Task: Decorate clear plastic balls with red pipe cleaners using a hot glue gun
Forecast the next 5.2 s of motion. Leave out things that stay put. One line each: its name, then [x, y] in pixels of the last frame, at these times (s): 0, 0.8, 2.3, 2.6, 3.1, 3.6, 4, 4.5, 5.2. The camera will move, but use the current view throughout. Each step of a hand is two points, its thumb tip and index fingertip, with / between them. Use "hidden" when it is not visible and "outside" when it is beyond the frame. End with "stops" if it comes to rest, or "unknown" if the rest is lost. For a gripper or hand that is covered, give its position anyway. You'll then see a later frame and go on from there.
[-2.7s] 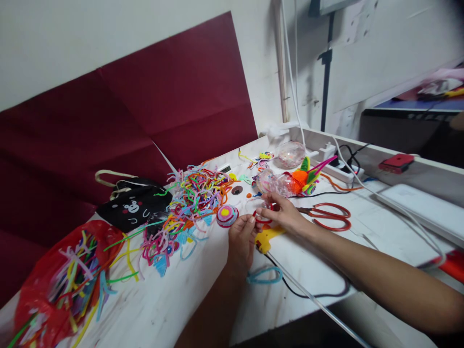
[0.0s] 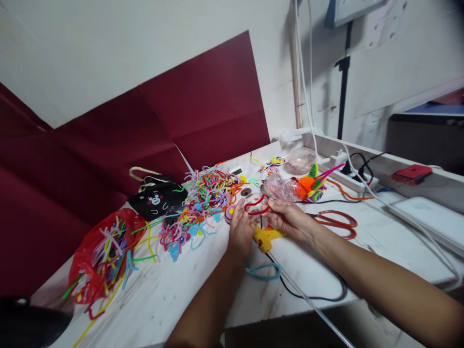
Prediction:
right hand: [264, 205]/[268, 204] [263, 208]/[266, 206] [262, 205]/[265, 208] [258, 219]/[256, 209] [259, 218]/[258, 209] [260, 218]/[259, 209] [260, 219]/[259, 209] [261, 217]/[261, 205] [261, 219]/[259, 200]

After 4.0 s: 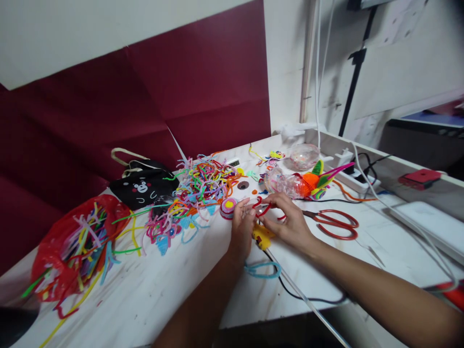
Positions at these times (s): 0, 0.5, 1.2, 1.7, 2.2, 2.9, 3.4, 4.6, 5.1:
left hand: [252, 209]/[247, 199] [255, 210]/[249, 198] [260, 215]/[246, 196] [263, 222]/[246, 192] [264, 214]/[254, 205] [259, 210]/[255, 213] [261, 210]/[258, 212] [250, 205]/[247, 206] [250, 206]/[247, 206]
right hand: [262, 215]/[261, 204] [263, 213]/[264, 200] [262, 215]/[262, 195] [262, 222]/[258, 195] [262, 215]/[264, 191] [262, 211]/[262, 196] [268, 207]/[262, 210] [264, 212]/[259, 204] [264, 213]/[260, 204]

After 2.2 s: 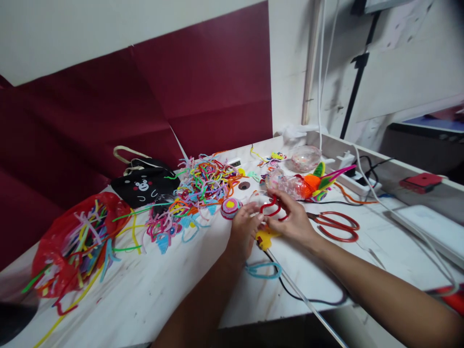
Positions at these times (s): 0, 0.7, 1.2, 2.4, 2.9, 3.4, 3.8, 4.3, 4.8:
clear plastic ball with red pipe cleaner: [267, 208] [263, 207] [261, 208] [258, 206] stops
left hand: [265, 215]/[255, 205] [261, 210]/[256, 213] [262, 211]/[259, 213] [251, 205]/[248, 206] [251, 207]/[248, 206] [252, 207]/[248, 206] [251, 207]/[248, 206] [249, 207]/[247, 204] [247, 208]/[246, 204]
right hand: [264, 215]/[266, 192] [263, 211]/[264, 196] [269, 208]/[263, 210] [265, 212]/[260, 205] [265, 213]/[262, 204] [263, 214]/[262, 205] [263, 213]/[263, 202] stops

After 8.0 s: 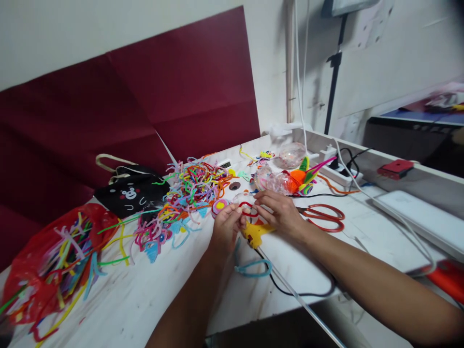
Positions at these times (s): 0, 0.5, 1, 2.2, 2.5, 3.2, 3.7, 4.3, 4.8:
clear plastic ball with red pipe cleaner: [246, 206] [246, 206] [248, 209] [253, 215] [253, 215] [252, 215] [253, 215] [218, 192] [207, 189]
left hand: [247, 208]/[243, 212] [247, 209]/[245, 211] [249, 209]/[246, 213] [252, 212]/[249, 215] [254, 214]/[250, 215] [252, 212]/[250, 215] [254, 212]/[250, 214] [209, 202]/[206, 199] [199, 204]/[193, 199]
right hand: [255, 206]/[255, 209] [255, 207]/[254, 211] [254, 206]/[250, 203] [256, 209]/[257, 211] [255, 208]/[256, 211] [253, 210]/[256, 212] [251, 208]/[254, 209] [252, 214]/[255, 219] [267, 241]/[262, 251]

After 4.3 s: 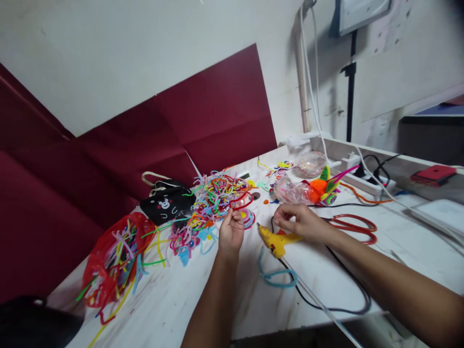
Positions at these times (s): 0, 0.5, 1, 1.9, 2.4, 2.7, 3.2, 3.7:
clear plastic ball with red pipe cleaner: [241, 201] [232, 199] [235, 201] [242, 203] [248, 206] [253, 207] stops
yellow hot glue gun: [276, 243] [271, 242] [274, 241] [276, 242] [274, 228] [276, 223] stops
left hand: [233, 211]/[231, 207] [224, 212]/[220, 208] [228, 210]/[226, 207] [239, 207]/[233, 212] [246, 207]/[243, 212] [251, 210]/[249, 213] stops
right hand: [275, 222]/[278, 227] [291, 249]/[286, 259] [302, 247]/[293, 251] [290, 239]/[276, 233] [281, 232]/[273, 230] [281, 230]/[274, 224] [284, 226]/[275, 220] [285, 227]/[275, 220]

